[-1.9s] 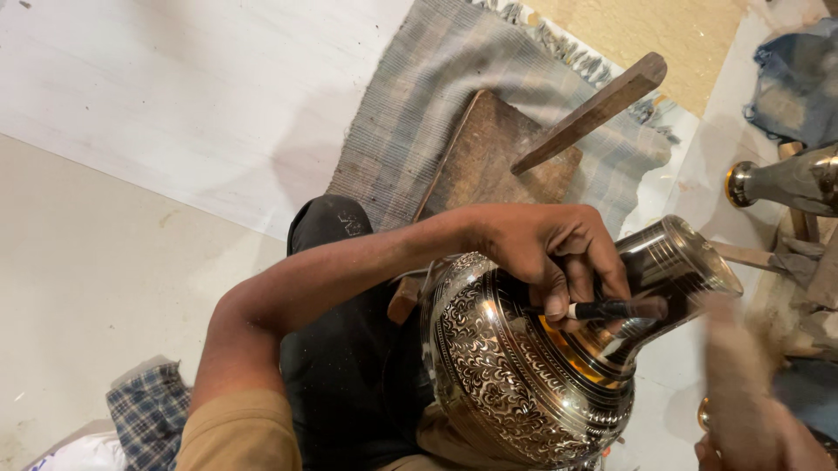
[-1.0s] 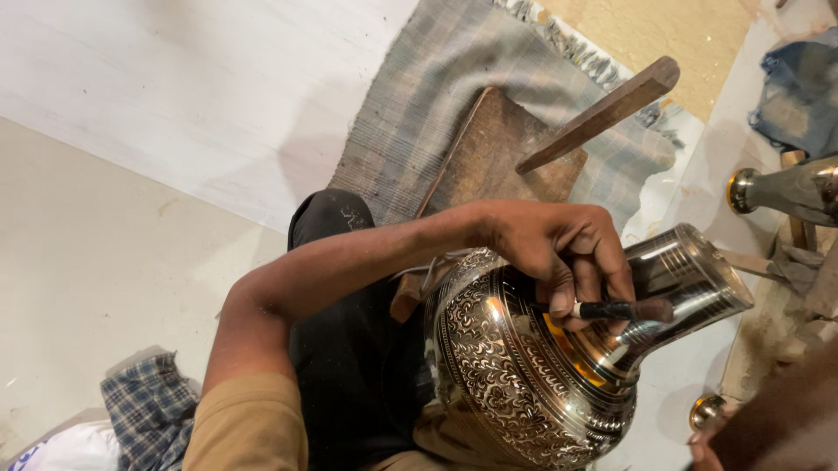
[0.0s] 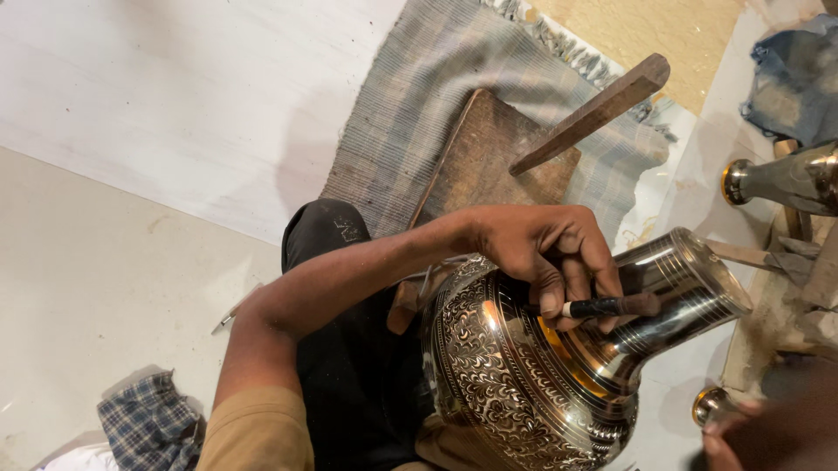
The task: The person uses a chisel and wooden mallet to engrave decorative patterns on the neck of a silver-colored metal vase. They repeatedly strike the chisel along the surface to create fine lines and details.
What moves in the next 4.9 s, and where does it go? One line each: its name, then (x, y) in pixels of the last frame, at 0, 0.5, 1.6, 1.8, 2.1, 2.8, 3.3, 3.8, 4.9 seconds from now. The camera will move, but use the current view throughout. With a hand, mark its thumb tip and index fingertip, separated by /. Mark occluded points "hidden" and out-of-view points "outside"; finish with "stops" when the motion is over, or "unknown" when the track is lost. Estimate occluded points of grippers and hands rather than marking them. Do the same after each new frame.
engraved silver metal vase: (566, 348) (566, 348) (507, 270) (507, 280) (545, 279) (489, 255) (547, 307) (519, 307) (582, 315)
small dark-handled chisel: (597, 307) (597, 307) (477, 147) (474, 146) (482, 136) (419, 125) (462, 218) (398, 236) (690, 387)
wooden stick mallet: (792, 421) (778, 448) (537, 382) (549, 408) (605, 394) (517, 420) (570, 397) (554, 393) (519, 379)
left hand: (552, 320)/(613, 315) (553, 320)/(613, 316) (473, 160)/(468, 185) (474, 159)/(477, 170) (509, 155)/(492, 147) (413, 136)/(421, 145) (499, 224)/(471, 211) (436, 253)/(409, 219) (658, 403)/(721, 373)
right hand: (695, 413)/(698, 387) (695, 415)/(696, 390) (503, 444)/(510, 420) (498, 436)/(510, 429) (529, 408)/(552, 391) (473, 432)/(500, 411) (493, 402)/(515, 394) (483, 399)/(499, 390) (497, 420)/(508, 404)

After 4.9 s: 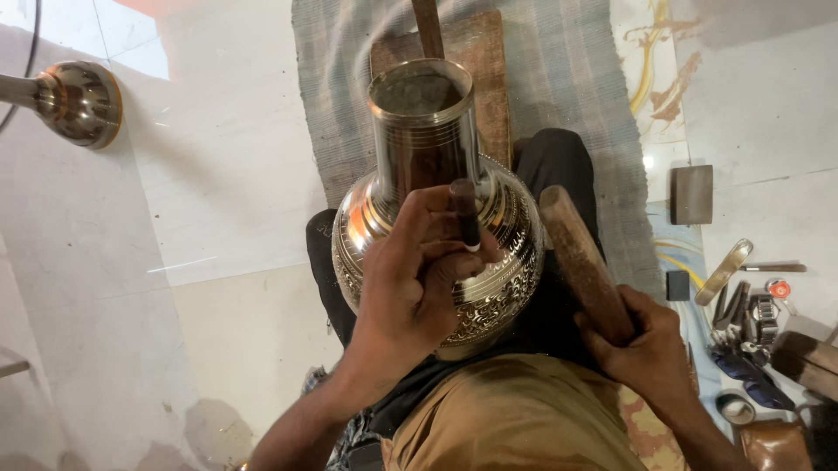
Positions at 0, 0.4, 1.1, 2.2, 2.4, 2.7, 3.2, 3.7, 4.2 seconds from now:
small dark-handled chisel: (467, 225) (492, 224) (498, 212) (489, 215) (489, 215) (493, 218) (495, 221) (496, 221) (492, 213)
wooden stick mallet: (589, 272) (568, 216) (651, 98) (534, 161) (523, 162) (575, 112) (540, 162) (605, 133) (630, 100)
left hand: (461, 253)/(471, 199) (453, 255)/(481, 198) (460, 233)/(492, 193) (447, 237)/(485, 193) (446, 246)/(486, 196) (442, 251)/(489, 197) (434, 263)/(493, 204) (427, 256)/(491, 203) (447, 234)/(490, 194)
right hand: (577, 322)/(594, 301) (592, 280)/(603, 250) (618, 191)/(619, 171) (622, 206)/(605, 151) (605, 218)/(601, 180) (609, 219)/(603, 176) (612, 238)/(602, 208) (600, 236)/(599, 215) (612, 210)/(616, 179)

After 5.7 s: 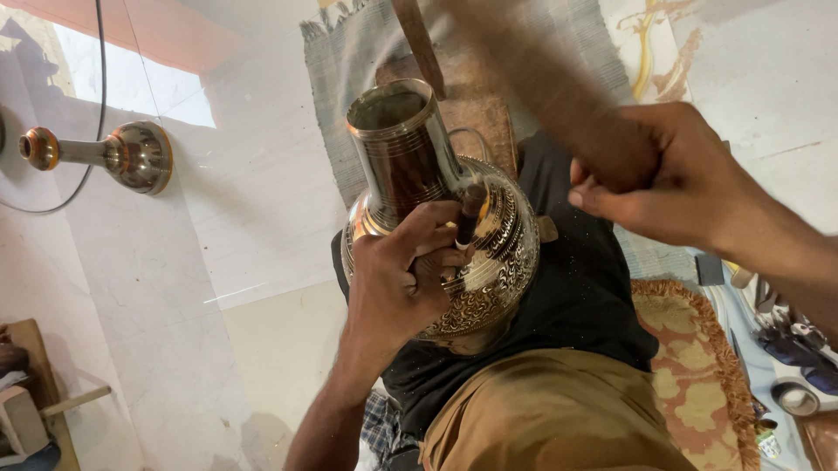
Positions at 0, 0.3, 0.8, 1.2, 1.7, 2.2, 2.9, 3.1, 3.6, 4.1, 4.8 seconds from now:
small dark-handled chisel: (466, 226) (467, 229) (469, 234) (471, 238) (470, 228) (469, 224) (464, 236) (463, 239) (469, 237) (475, 243) (481, 248)
wooden stick mallet: (557, 94) (518, 171) (555, 157) (536, 192) (582, 135) (569, 113) (526, 172) (528, 157) (586, 116) (580, 157) (594, 189)
left hand: (428, 251)/(457, 210) (423, 260)/(461, 211) (413, 270)/(464, 219) (414, 272)/(466, 218) (423, 251)/(461, 210) (429, 252)/(457, 210) (416, 263)/(450, 224) (417, 265)/(451, 226) (414, 271)/(456, 224) (417, 274)/(465, 226) (429, 285)/(473, 235)
right hand: (590, 200)/(584, 175) (601, 217)/(579, 178) (599, 236)/(596, 208) (604, 243)/(603, 219) (609, 224)/(614, 206) (605, 222)/(597, 198) (593, 219)/(588, 197) (592, 234)/(590, 211) (596, 234)/(605, 221) (604, 249)/(612, 234) (618, 263)/(626, 246)

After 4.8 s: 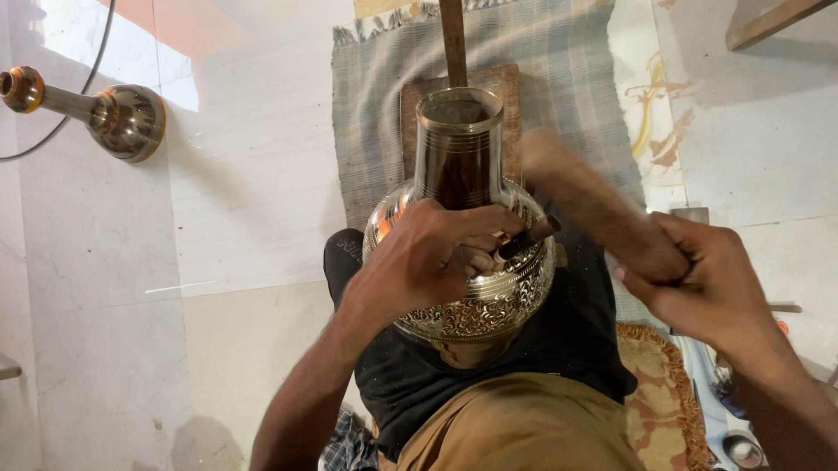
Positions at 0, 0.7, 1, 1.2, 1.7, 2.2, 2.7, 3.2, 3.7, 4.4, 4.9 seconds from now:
small dark-handled chisel: (519, 242) (519, 228) (482, 221) (476, 228) (517, 230) (506, 228) (503, 229) (502, 224) (501, 229) (503, 235) (508, 240)
wooden stick mallet: (609, 212) (602, 195) (675, 201) (646, 238) (666, 192) (610, 200) (564, 193) (622, 138) (565, 181) (619, 183) (642, 215)
left hand: (459, 272)/(515, 228) (459, 261)/(512, 211) (461, 236)/(485, 204) (478, 251)/(480, 224) (461, 251)/(506, 212) (457, 243)/(498, 213) (455, 244)/(497, 207) (456, 238)/(497, 211) (454, 247)/(492, 214) (444, 243)/(497, 218) (462, 239)/(504, 220)
right hand: (623, 282)/(631, 268) (638, 253)/(651, 252) (622, 267)/(636, 259) (593, 288)/(606, 270) (622, 265)/(633, 243) (603, 272)/(614, 247) (625, 242)/(632, 227) (618, 250)/(623, 230) (615, 258)/(621, 234) (620, 266)/(635, 254) (652, 288)/(657, 269)

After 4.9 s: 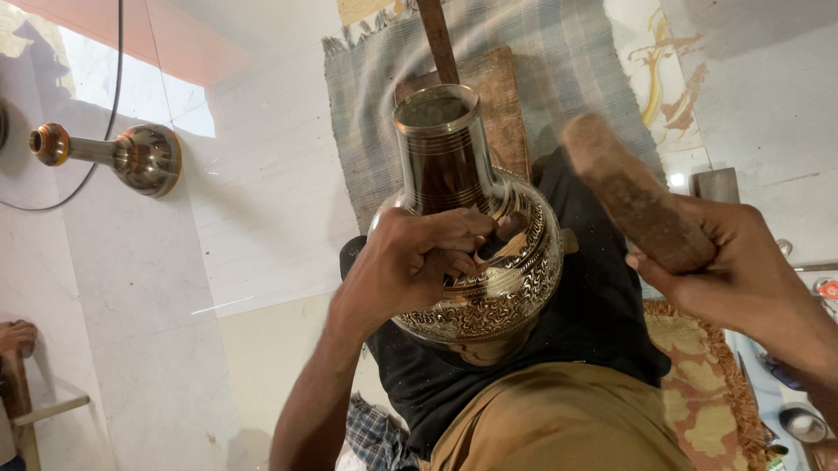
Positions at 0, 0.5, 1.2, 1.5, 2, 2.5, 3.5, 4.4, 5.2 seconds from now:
small dark-handled chisel: (494, 243) (486, 230) (465, 229) (465, 232) (467, 239) (470, 242) (478, 233) (483, 231) (470, 238)
wooden stick mallet: (639, 200) (649, 142) (696, 135) (599, 139) (608, 169) (586, 201) (634, 192) (614, 181) (590, 186)
left hand: (449, 246)/(486, 224) (435, 250)/(481, 218) (425, 250)/(458, 216) (423, 260)/(457, 223) (426, 264)/(464, 224) (426, 263)/(462, 235) (444, 252)/(477, 214) (433, 260)/(470, 217) (444, 256)/(461, 222)
right hand: (656, 276)/(660, 255) (643, 241)/(662, 232) (606, 221)/(635, 229) (618, 229)/(631, 213) (659, 252)/(665, 236) (645, 267)/(642, 238) (674, 260)/(687, 254) (684, 251)/(685, 234) (622, 276)/(644, 258)

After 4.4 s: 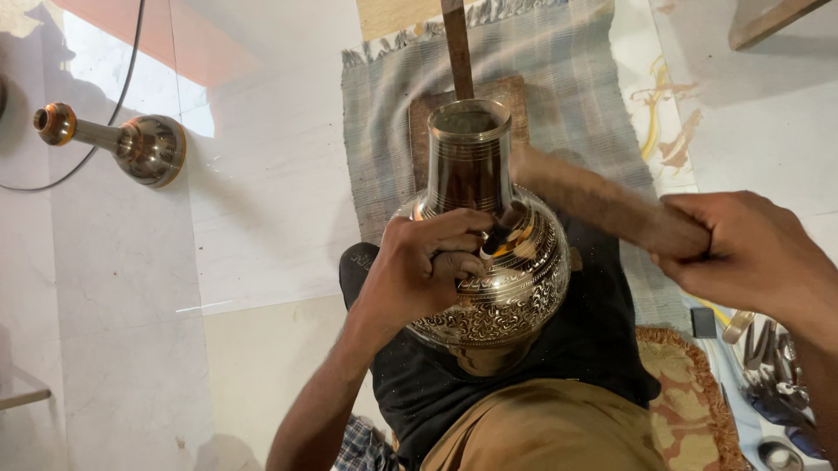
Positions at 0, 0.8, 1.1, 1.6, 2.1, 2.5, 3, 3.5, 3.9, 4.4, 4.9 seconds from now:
small dark-handled chisel: (496, 238) (484, 244) (481, 240) (487, 239) (491, 242) (492, 247) (491, 251) (496, 233) (495, 238) (478, 237) (486, 239)
wooden stick mallet: (613, 205) (591, 208) (552, 191) (597, 124) (558, 185) (570, 186) (555, 201) (596, 165) (571, 188) (603, 169) (616, 122)
right hand: (675, 275)/(677, 259) (617, 294)/(637, 279) (612, 262)/(619, 241) (623, 243)/(623, 219) (615, 264)/(621, 243) (617, 262)/(622, 240) (618, 282)/(617, 260) (617, 262)/(628, 247) (623, 264)/(639, 252) (615, 260)/(625, 233) (607, 243)/(622, 227)

